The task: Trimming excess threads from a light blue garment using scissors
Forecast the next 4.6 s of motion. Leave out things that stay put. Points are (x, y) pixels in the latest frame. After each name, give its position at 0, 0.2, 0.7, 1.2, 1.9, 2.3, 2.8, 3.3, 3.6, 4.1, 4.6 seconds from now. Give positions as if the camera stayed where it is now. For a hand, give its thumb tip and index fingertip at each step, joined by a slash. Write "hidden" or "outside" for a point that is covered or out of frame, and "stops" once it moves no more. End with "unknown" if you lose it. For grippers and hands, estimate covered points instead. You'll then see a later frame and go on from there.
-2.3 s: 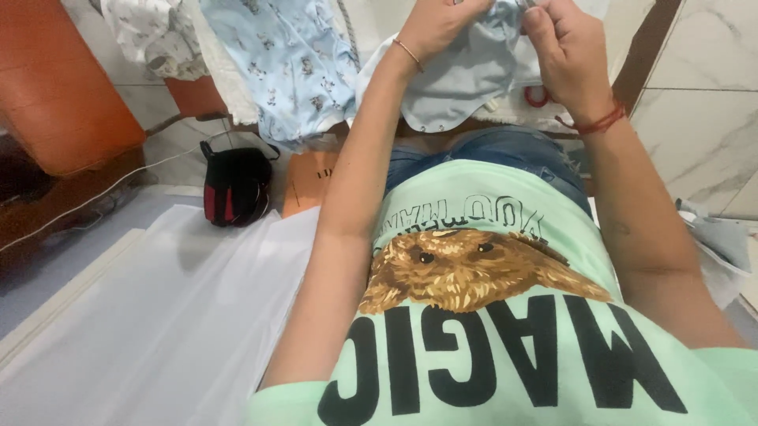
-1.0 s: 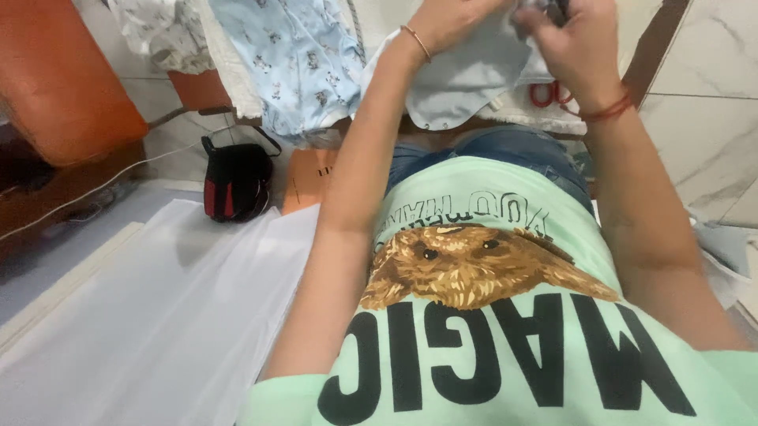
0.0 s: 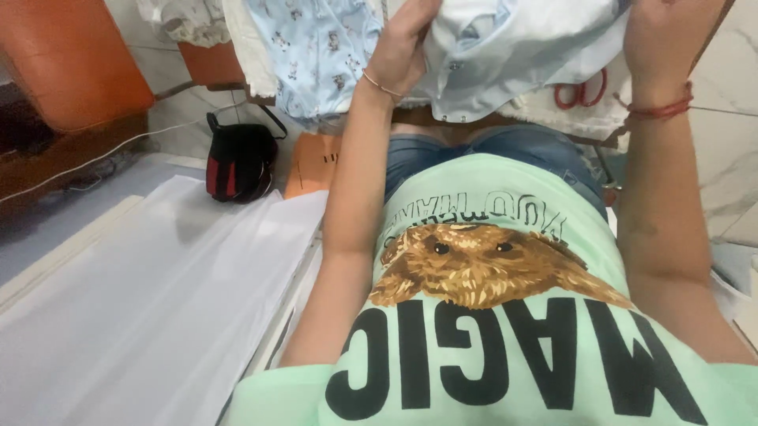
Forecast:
light blue printed baby garment: (515, 50) (502, 48) (487, 50) (477, 57) (482, 50) (500, 45) (493, 40) (542, 25) (525, 39) (524, 22) (516, 28)
small green-handled thread snips: hidden hidden (599, 8) (547, 13) (504, 17) hidden hidden hidden (670, 31) (618, 38) (561, 45)
left hand: (447, 12)/outside (450, 10)/(471, 4) (426, 2)/outside outside outside outside/(411, 3) (361, 6)/(374, 22) (414, 73)/(412, 85) (444, 83)/(449, 86) (514, 45)/(506, 51) (490, 45)/(486, 50)

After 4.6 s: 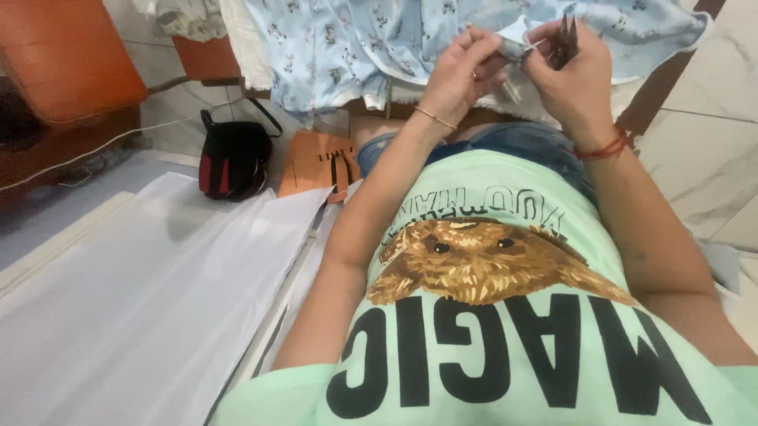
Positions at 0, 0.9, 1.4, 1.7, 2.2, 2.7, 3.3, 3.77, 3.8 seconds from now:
light blue printed baby garment: (521, 24) (524, 24) (526, 28) (525, 18) (503, 21) (484, 23) (481, 23) (478, 35) (478, 34)
small green-handled thread snips: (566, 41) (572, 50) (577, 42) (590, 28) (546, 5) (524, 30) (519, 46) (517, 54) (518, 56)
left hand: (495, 41)/(490, 46) (500, 46)/(509, 29) (514, 55)/(518, 35) (509, 46)/(510, 29) (462, 4)/(458, 7) (494, 73)/(468, 66) (456, 54)/(450, 62) (450, 56)/(465, 57) (449, 55)/(465, 54)
right hand: (533, 52)/(529, 43) (562, 37)/(542, 44) (561, 54)/(545, 51) (569, 45)/(581, 42) outside/(516, 25) (481, 50)/(492, 60) (493, 63)/(495, 56) (499, 69)/(488, 84) (498, 68)/(493, 83)

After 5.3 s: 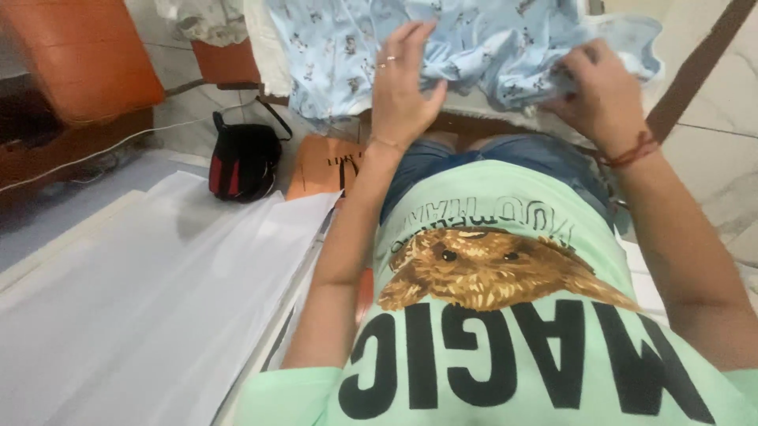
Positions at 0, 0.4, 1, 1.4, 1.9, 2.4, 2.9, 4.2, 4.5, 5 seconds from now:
light blue printed baby garment: (515, 50) outside outside outside outside outside outside outside outside hidden
light blue printed baby garment: (329, 62) (329, 62) (339, 55) (328, 82) (431, 43) (436, 86) (434, 75) (451, 42) (463, 43) (465, 44)
small green-handled thread snips: hidden hidden hidden (529, 94) (577, 60) (586, 31) (565, 29) (554, 67) (560, 78) (637, 113)
left hand: (434, 75)/(433, 32) (424, 44)/(426, 33) (356, 82)/(356, 79) (420, 77)/(436, 47) (489, 75)/(507, 65) (476, 104)/(481, 56) (446, 29)/(471, 19) (509, 53)/(481, 56) (520, 57)/(490, 59) (514, 46)/(490, 43)

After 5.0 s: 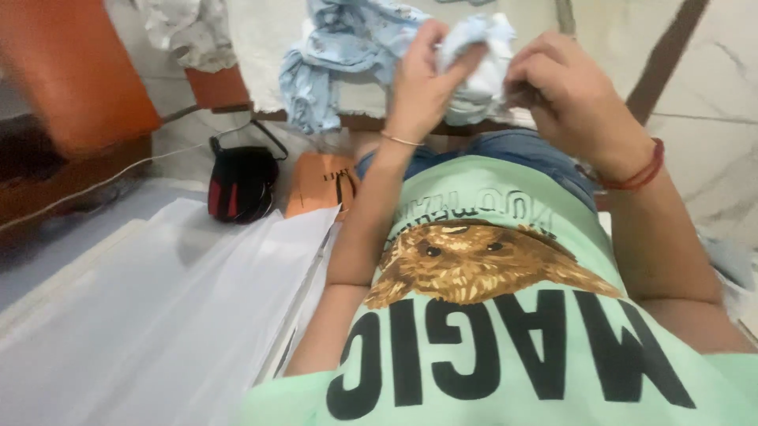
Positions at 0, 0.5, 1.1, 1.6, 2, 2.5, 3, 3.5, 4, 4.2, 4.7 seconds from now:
light blue printed baby garment: (426, 50) (427, 47) (422, 53) (451, 70) (451, 69) (455, 73) (451, 57) (449, 60) (471, 54) (448, 44) (396, 40)
small green-handled thread snips: (613, 106) (659, 121) (632, 60) (549, 65) (544, 58) (559, 48) (569, 62) (548, 74) (641, 33) (715, 23) (592, 26)
left hand: (483, 51)/(461, 50) (486, 80)/(498, 68) (512, 120)/(516, 94) (444, 65)/(472, 53) (484, 108)/(467, 47) (443, 58)/(466, 48) (465, 70)/(478, 58) (470, 59)/(474, 96) (467, 47)/(481, 43) (460, 40)/(467, 21) (472, 48)/(499, 46)
right hand: (527, 87)/(516, 82) (628, 134)/(638, 131) (615, 54)/(598, 64) (497, 93)/(510, 81) (494, 76)/(504, 76) (512, 55)/(528, 70) (525, 49)/(536, 55) (489, 73)/(506, 67) (595, 22)/(607, 32) (679, 7)/(679, 16) (577, 36)/(605, 18)

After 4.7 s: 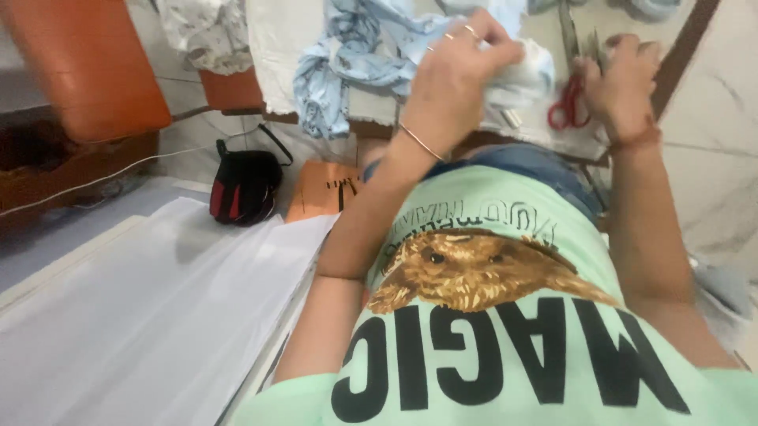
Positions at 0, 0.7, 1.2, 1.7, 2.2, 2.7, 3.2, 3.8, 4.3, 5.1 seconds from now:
light blue printed baby garment: (409, 50) (481, 53) (460, 57) (467, 83) (467, 70) (488, 78) (491, 75) (494, 95) (508, 92) (489, 92)
left hand: (482, 61)/(507, 60) (496, 72)/(478, 65) (489, 103)/(481, 108) (459, 80)/(456, 69) (491, 97)/(479, 90) (493, 94)/(483, 83) (496, 89)/(489, 80) (455, 57)/(495, 72) (458, 69)/(495, 50) (480, 128)/(491, 47)
right hand: (581, 58)/(609, 42) (528, 78)/(538, 39) (500, 87)/(520, 72) (498, 99)/(513, 88) (490, 91)/(480, 113) (650, 31)/(691, 5) (636, 14)/(624, 36) (517, 88)/(521, 88) (515, 88)/(511, 55) (516, 84)/(521, 70)

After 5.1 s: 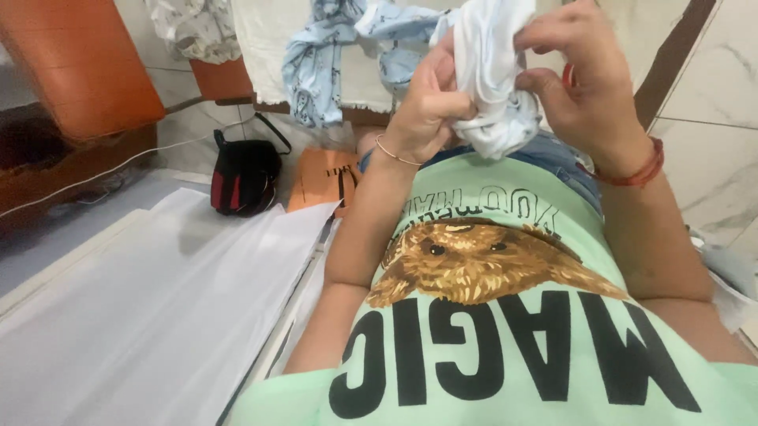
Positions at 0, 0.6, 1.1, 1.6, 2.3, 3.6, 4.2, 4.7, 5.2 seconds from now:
light blue printed baby garment: (488, 71) (504, 72) (495, 50) (469, 44) (469, 52) (460, 62) (461, 61) (462, 59) (489, 95)
small green-handled thread snips: (601, 24) (601, 24) (601, 24) (601, 24) (601, 24) (529, 102) (519, 104) (604, 62) (594, 75)
left hand: (479, 110)/(490, 21) (459, 113)/(489, 33) (501, 89)/(493, 46) (504, 101)/(495, 98) (469, 114)/(481, 70) (492, 112)/(468, 114) (494, 111)/(466, 110) (493, 109)/(471, 103) (491, 132)/(476, 97)
right hand: (517, 61)/(522, 46) (589, 15)/(582, 24) (588, 14)/(585, 30) (517, 68)/(534, 37) (642, 12)/(636, 10) (528, 108)/(558, 117) (520, 105)/(550, 109) (574, 55)/(567, 65) (528, 115)/(584, 103)

